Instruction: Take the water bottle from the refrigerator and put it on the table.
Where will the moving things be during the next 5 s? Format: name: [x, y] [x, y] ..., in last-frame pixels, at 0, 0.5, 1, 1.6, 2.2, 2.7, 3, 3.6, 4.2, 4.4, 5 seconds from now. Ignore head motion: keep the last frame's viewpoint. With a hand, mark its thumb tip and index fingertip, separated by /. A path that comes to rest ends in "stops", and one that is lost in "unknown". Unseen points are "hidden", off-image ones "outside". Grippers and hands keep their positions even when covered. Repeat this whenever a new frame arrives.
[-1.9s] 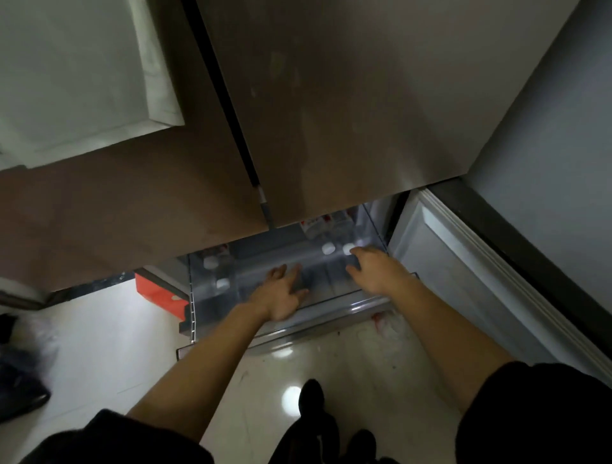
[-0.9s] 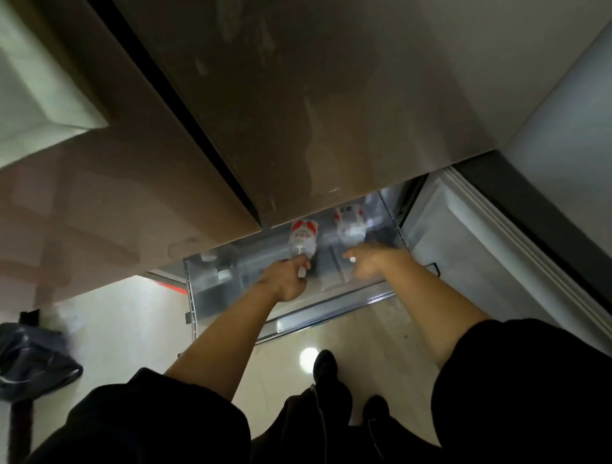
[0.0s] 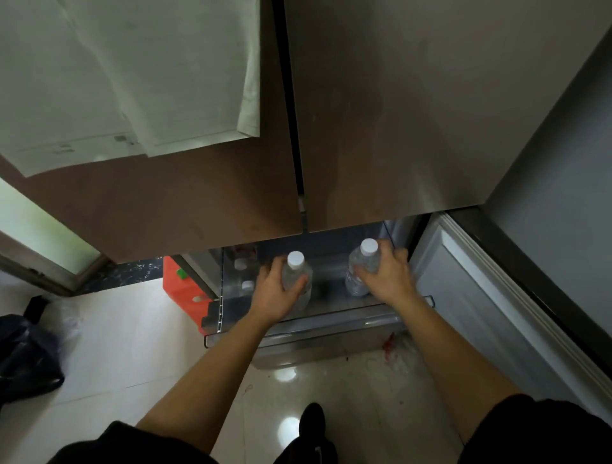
clear water bottle with white cap and red label: [296, 280] [296, 274] [260, 302] outside hidden hidden hidden hidden hidden hidden hidden
clear water bottle with white cap and red label: [361, 269] [359, 264] [346, 278] outside hidden hidden hidden hidden hidden hidden hidden
left hand: [308, 278]/[291, 262] [314, 288]/[286, 267] [288, 305]/[255, 287] outside unknown
right hand: [352, 268]/[373, 246] [342, 277]/[367, 251] [329, 294]/[350, 264] outside unknown

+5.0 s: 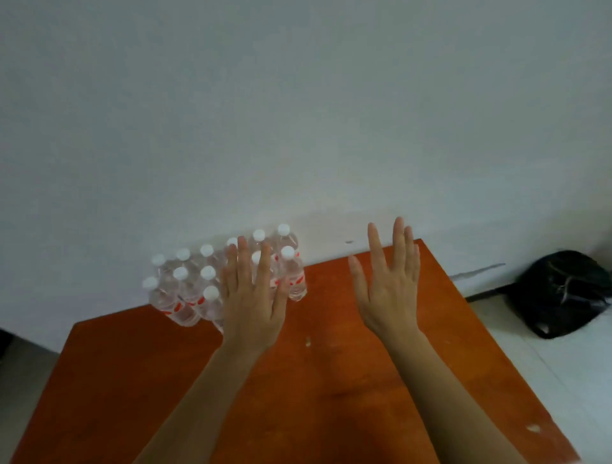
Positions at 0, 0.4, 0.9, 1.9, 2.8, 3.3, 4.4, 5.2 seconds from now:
left hand: [283, 277]/[264, 241] [526, 285]/[505, 229] outside unknown
right hand: [355, 259]/[374, 225] outside unknown

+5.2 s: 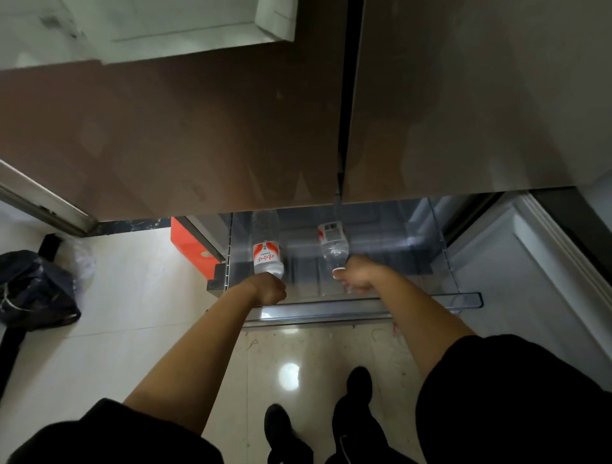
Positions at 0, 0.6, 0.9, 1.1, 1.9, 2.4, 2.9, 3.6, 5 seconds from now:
clear water bottle with white cap and red label: [268, 256] [271, 277] [266, 265] [259, 263] [202, 274] outside hidden hidden hidden
clear water bottle with white cap and red label: [334, 245] [323, 276] [314, 275] [316, 267] [276, 256] outside hidden hidden hidden
left hand: [282, 294]/[279, 295] [272, 261]/[264, 255] [265, 256]/[257, 232] [265, 266]/[250, 236] [233, 278]/[181, 259] outside unknown
right hand: [332, 273]/[341, 282] [326, 237]/[351, 242] [311, 261]/[335, 248] [300, 281]/[335, 242] [271, 279]/[284, 230] outside unknown

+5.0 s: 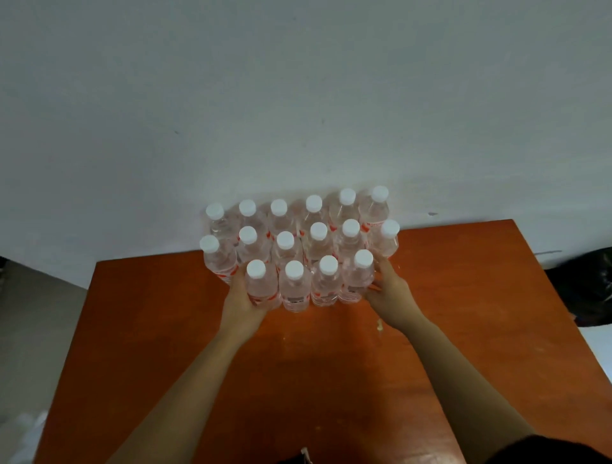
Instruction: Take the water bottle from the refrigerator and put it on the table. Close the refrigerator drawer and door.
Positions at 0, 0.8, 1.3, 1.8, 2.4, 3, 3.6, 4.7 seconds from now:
clear water bottle with white cap and red label: [262, 285] [264, 280] [262, 283] [279, 338] hidden hidden hidden hidden
clear water bottle with white cap and red label: [357, 277] [354, 276] [357, 279] [393, 337] hidden hidden hidden hidden
left hand: [286, 295]/[255, 258] [305, 293]/[253, 261] [302, 282]/[246, 237] [419, 300]/[392, 232] unknown
right hand: [357, 286]/[365, 250] [331, 295]/[365, 264] [341, 278]/[376, 239] [543, 361]/outside unknown

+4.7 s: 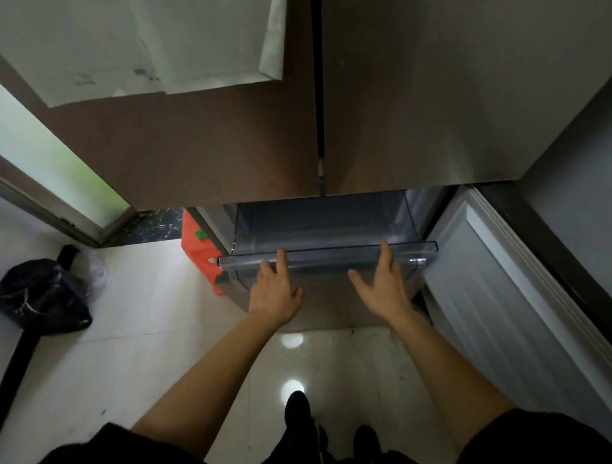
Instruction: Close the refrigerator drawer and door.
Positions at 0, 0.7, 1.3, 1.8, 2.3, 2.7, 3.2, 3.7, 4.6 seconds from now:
clear plastic refrigerator drawer: [325, 244] [322, 217] [326, 210] [301, 203] [301, 203] [301, 203] [301, 203] [301, 203] hidden
brown refrigerator door with white lining: [521, 301] [521, 301] [521, 301] [587, 401] [574, 417] [514, 444] [352, 373] [321, 281] [324, 238]
left hand: [303, 283]/[280, 245] [283, 265]/[277, 221] [287, 240]/[280, 205] [481, 276]/[488, 233] [580, 350]/[602, 312] [557, 414]/[528, 344] [284, 418]/[319, 402] [195, 295]/[178, 257] [220, 257]/[183, 212]
right hand: [349, 271]/[383, 237] [340, 258]/[356, 224] [360, 246]/[360, 225] outside outside outside/[611, 431] [349, 380]/[398, 346] [251, 260]/[320, 254] [287, 264]/[307, 224]

